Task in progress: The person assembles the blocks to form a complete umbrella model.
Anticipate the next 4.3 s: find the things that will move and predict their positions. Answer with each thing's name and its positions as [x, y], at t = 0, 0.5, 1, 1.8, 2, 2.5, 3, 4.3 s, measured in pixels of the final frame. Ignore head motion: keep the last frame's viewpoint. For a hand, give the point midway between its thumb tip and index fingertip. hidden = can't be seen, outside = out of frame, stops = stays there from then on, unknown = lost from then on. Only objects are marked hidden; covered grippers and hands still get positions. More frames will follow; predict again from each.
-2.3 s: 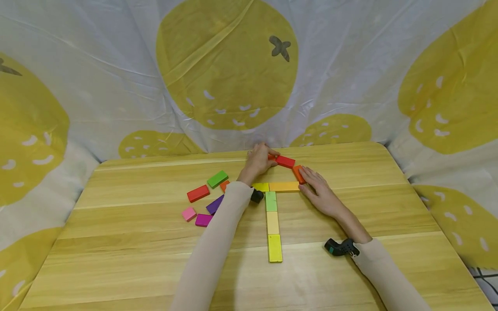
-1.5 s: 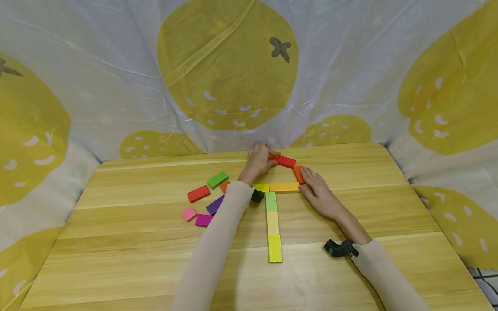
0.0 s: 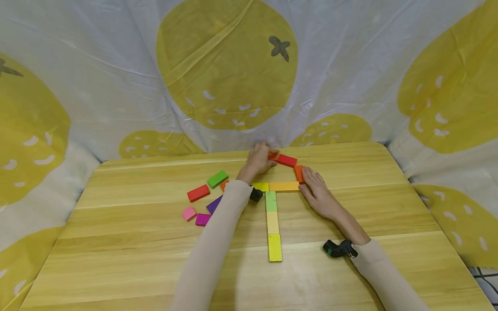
green block: [217, 179] [217, 179] [217, 179] [217, 180] [218, 178] [220, 169] [238, 166] [248, 164]
left hand: [274, 157] [267, 157] [229, 164] [214, 181] [214, 180] [212, 170] [230, 166] [242, 165]

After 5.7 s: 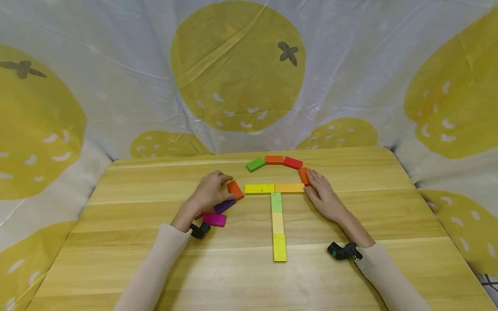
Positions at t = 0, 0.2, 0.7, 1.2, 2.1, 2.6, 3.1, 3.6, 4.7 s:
orange block: [236, 190] [235, 189] [236, 183] [243, 179] [244, 177] [244, 175] [244, 173] [245, 171] [245, 164]
left hand: [230, 188] [231, 192] [231, 184] [237, 178] [237, 176] [238, 174] [237, 173] [238, 171] [221, 185]

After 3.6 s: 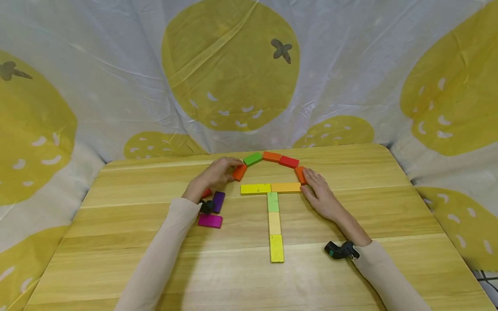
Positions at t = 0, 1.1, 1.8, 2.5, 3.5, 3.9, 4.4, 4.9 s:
dark purple block: [217, 202] [217, 202] [221, 199] [234, 186] [234, 180] stops
left hand: [233, 171] [216, 186] [218, 199] [229, 187] [231, 181] stops

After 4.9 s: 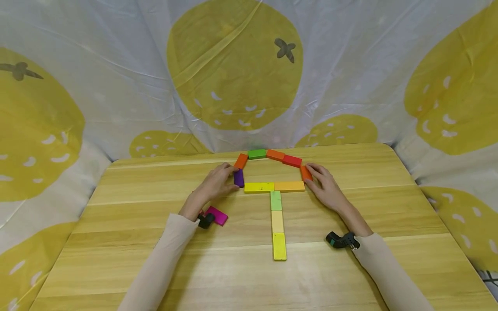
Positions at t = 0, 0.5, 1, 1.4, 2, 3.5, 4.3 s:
left hand: [233, 179] [244, 192] unknown
right hand: [302, 172] [302, 170] [291, 160] [294, 160] [295, 159] [277, 153] [269, 149]

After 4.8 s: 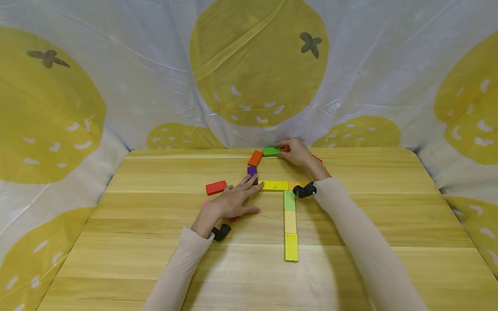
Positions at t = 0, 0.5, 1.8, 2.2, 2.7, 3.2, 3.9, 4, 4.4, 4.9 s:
right hand: [271, 149] [273, 149] [290, 146] [312, 159] [316, 167] [316, 167] unknown

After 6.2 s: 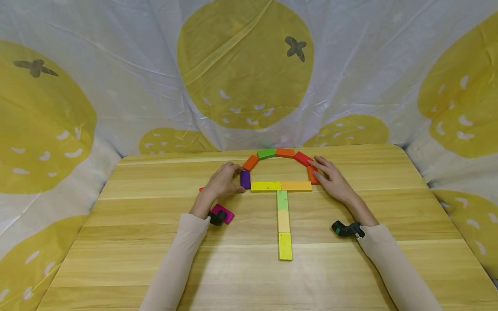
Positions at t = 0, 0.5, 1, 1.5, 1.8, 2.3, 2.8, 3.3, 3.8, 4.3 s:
magenta block: [223, 213] [223, 213] [223, 213] [223, 213] [223, 213] [222, 216] [235, 219] [256, 253] [271, 271] [273, 269]
left hand: [239, 181] [239, 180] [239, 180] [234, 186] [225, 201] [218, 217] [230, 223] [250, 254] [262, 272] [266, 271]

